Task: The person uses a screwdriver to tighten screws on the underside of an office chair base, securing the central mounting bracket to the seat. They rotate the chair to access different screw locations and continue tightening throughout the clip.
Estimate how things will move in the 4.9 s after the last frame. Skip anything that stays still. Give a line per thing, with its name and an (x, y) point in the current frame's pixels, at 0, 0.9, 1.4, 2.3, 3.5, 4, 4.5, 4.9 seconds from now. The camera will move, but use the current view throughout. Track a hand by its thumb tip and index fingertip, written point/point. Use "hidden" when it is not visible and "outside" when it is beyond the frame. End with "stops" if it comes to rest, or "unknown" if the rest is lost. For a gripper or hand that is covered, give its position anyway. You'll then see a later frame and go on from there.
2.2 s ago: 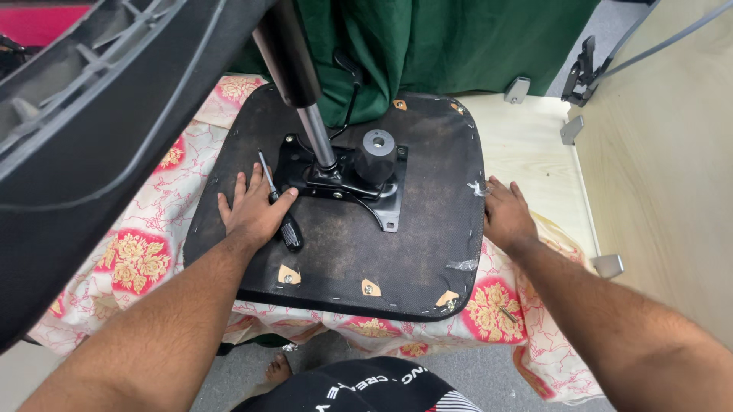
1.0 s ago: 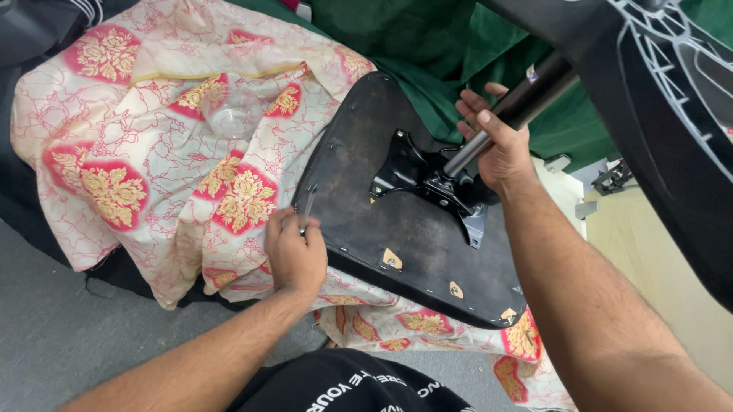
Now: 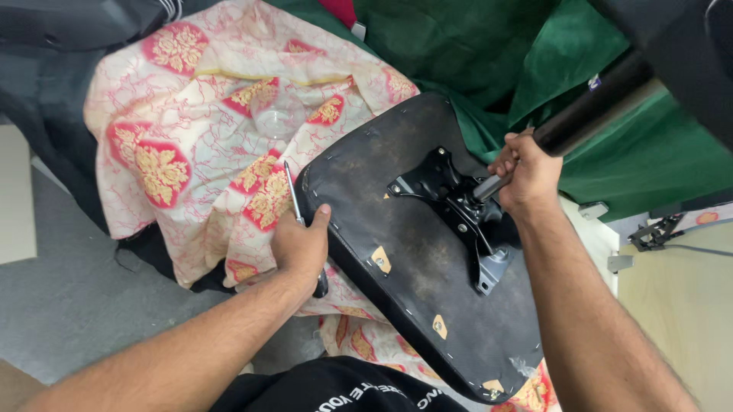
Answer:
black office chair: (460, 215) (439, 212) (440, 212) (440, 216) (428, 178) (384, 167) stops
black-handled screwdriver: (306, 235) (315, 154) (321, 142) (364, 132) (347, 187) (384, 394) (394, 340) (413, 346)
pink and cream floral cloth: (223, 149) (223, 149) (223, 149) (223, 149) (223, 149) (223, 149) (342, 276) (352, 285)
left hand: (322, 208)/(310, 215) (337, 136)/(324, 153) (344, 128)/(331, 138) (370, 141)/(366, 137) (358, 188)/(361, 179) (382, 399)/(389, 394) (392, 347)/(411, 336) (407, 349)/(423, 348)
right hand: (510, 138)/(521, 147) (497, 113)/(501, 121) (494, 121)/(502, 125) (485, 127)/(488, 138) (430, 285)/(404, 272) outside/(388, 411) outside outside

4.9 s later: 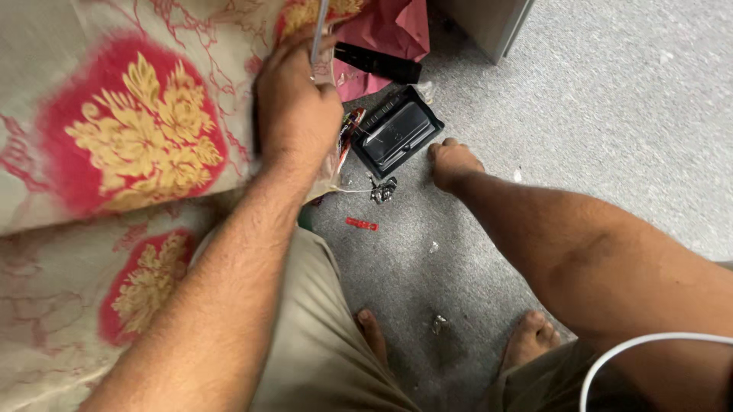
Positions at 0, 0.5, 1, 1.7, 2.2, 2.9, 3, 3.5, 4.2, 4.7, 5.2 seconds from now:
black-handled screwdriver: (314, 69) (366, 144) (351, 114) (363, 160) (249, 245) hidden hidden hidden hidden hidden hidden
pink and cream floral cloth: (126, 160) (117, 175) (140, 162) hidden hidden hidden hidden hidden hidden hidden hidden
left hand: (316, 86)/(325, 47) (369, 161)/(378, 132) (352, 125)/(362, 90) (373, 159)/(376, 151) (278, 258)/(269, 224) unknown
right hand: (434, 173)/(433, 154) (438, 182)/(443, 173) (420, 165)/(436, 149) (409, 194)/(407, 194) (311, 203)/(317, 184) unknown

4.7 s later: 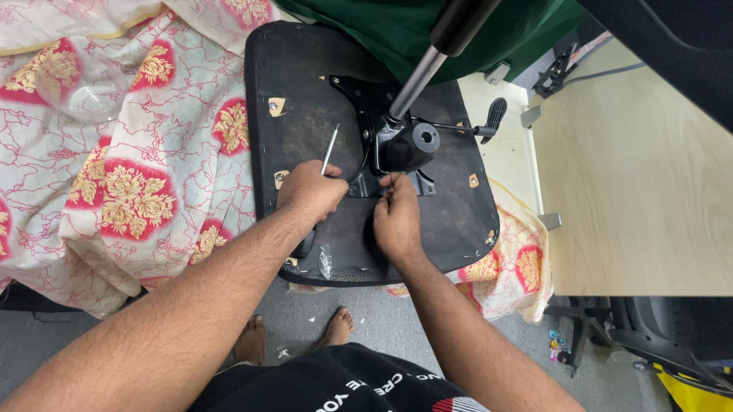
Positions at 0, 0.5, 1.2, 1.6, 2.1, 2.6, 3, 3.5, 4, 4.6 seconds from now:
black-handled screwdriver: (320, 183) (327, 182) (320, 185) (364, 167) (424, 145) (399, 157) (397, 158) (403, 157) (394, 156) (397, 149)
left hand: (336, 192)/(334, 172) (339, 197)/(340, 170) (328, 165)/(334, 164) (341, 145)/(356, 151) (360, 204)/(350, 180) (362, 203)/(353, 192) (361, 203)/(352, 193) (364, 201)/(355, 193) (364, 202)/(354, 191) (363, 193)/(356, 185)
right hand: (383, 204)/(385, 182) (367, 181)/(370, 173) (361, 189)/(378, 162) (378, 192)/(393, 167) (438, 137)/(472, 104) (404, 141)/(432, 103) (396, 144)/(419, 103) (400, 140)/(426, 101) (410, 127)/(415, 100) (429, 105)/(416, 96)

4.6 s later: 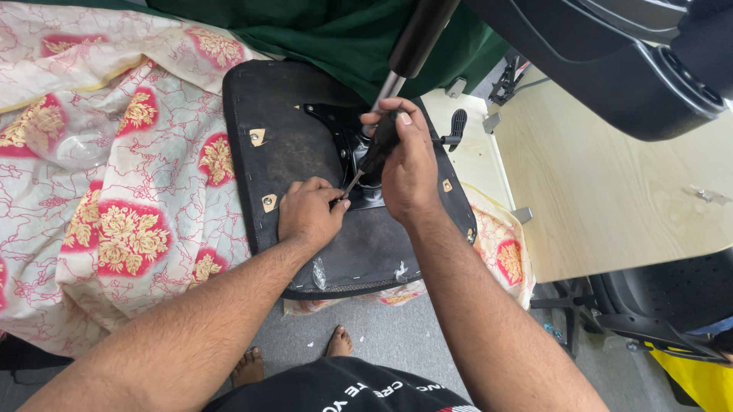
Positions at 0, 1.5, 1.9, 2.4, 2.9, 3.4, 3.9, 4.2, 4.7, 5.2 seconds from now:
black-handled screwdriver: (373, 156) (361, 144) (351, 146) (354, 142) (359, 149) (350, 146) (352, 141) stops
small metal screw: (342, 199) (342, 191) (337, 191) stops
left hand: (347, 203)/(340, 197) (349, 194)/(344, 192) (347, 193)/(340, 189) (346, 189)/(338, 184) (344, 191)/(336, 177) (344, 188)/(334, 178) (343, 187)/(334, 175) stops
right hand: (398, 113)/(386, 107) (375, 119)/(359, 91) (355, 110)/(349, 86) (350, 104)/(348, 82) (354, 112)/(349, 94) (340, 121)/(335, 95) (357, 120)/(345, 89) (338, 107)/(356, 85) (336, 105)/(348, 85) (335, 107)/(348, 79)

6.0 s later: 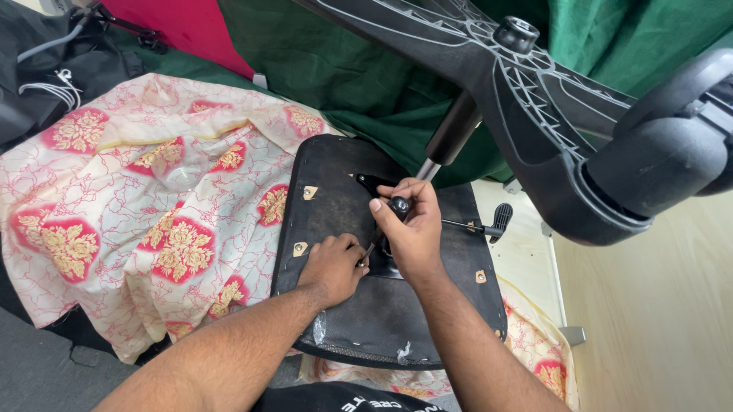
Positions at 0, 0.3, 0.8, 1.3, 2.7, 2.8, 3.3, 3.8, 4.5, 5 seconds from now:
right hand: (378, 203)/(393, 192) (382, 207)/(386, 188) (383, 204)/(382, 186) (388, 206)/(388, 188) (383, 196)/(379, 183) (385, 200)/(382, 187) (388, 203)/(393, 193) (394, 204)/(396, 199) (376, 193)/(386, 187) (376, 196)/(382, 186)

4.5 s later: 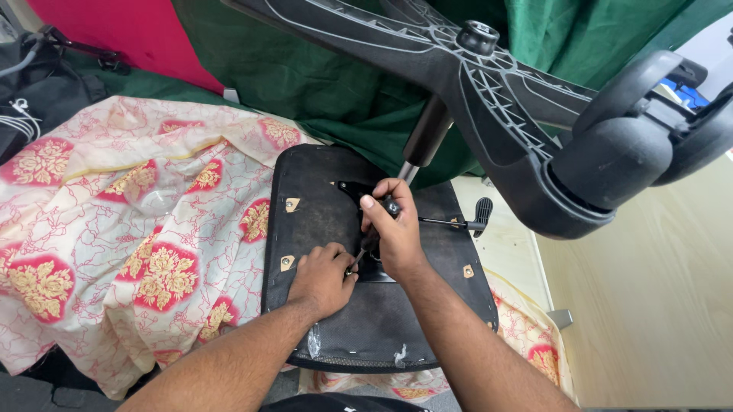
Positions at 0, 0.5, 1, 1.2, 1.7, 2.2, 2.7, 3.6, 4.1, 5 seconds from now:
right hand: (366, 199)/(375, 193) (366, 203)/(371, 192) (357, 200)/(366, 203) (369, 213)/(371, 217) (365, 207)/(374, 196) (367, 215)/(374, 202) (371, 206)/(376, 197) (371, 208)/(389, 200) (376, 197)/(390, 195) (379, 218)/(376, 204)

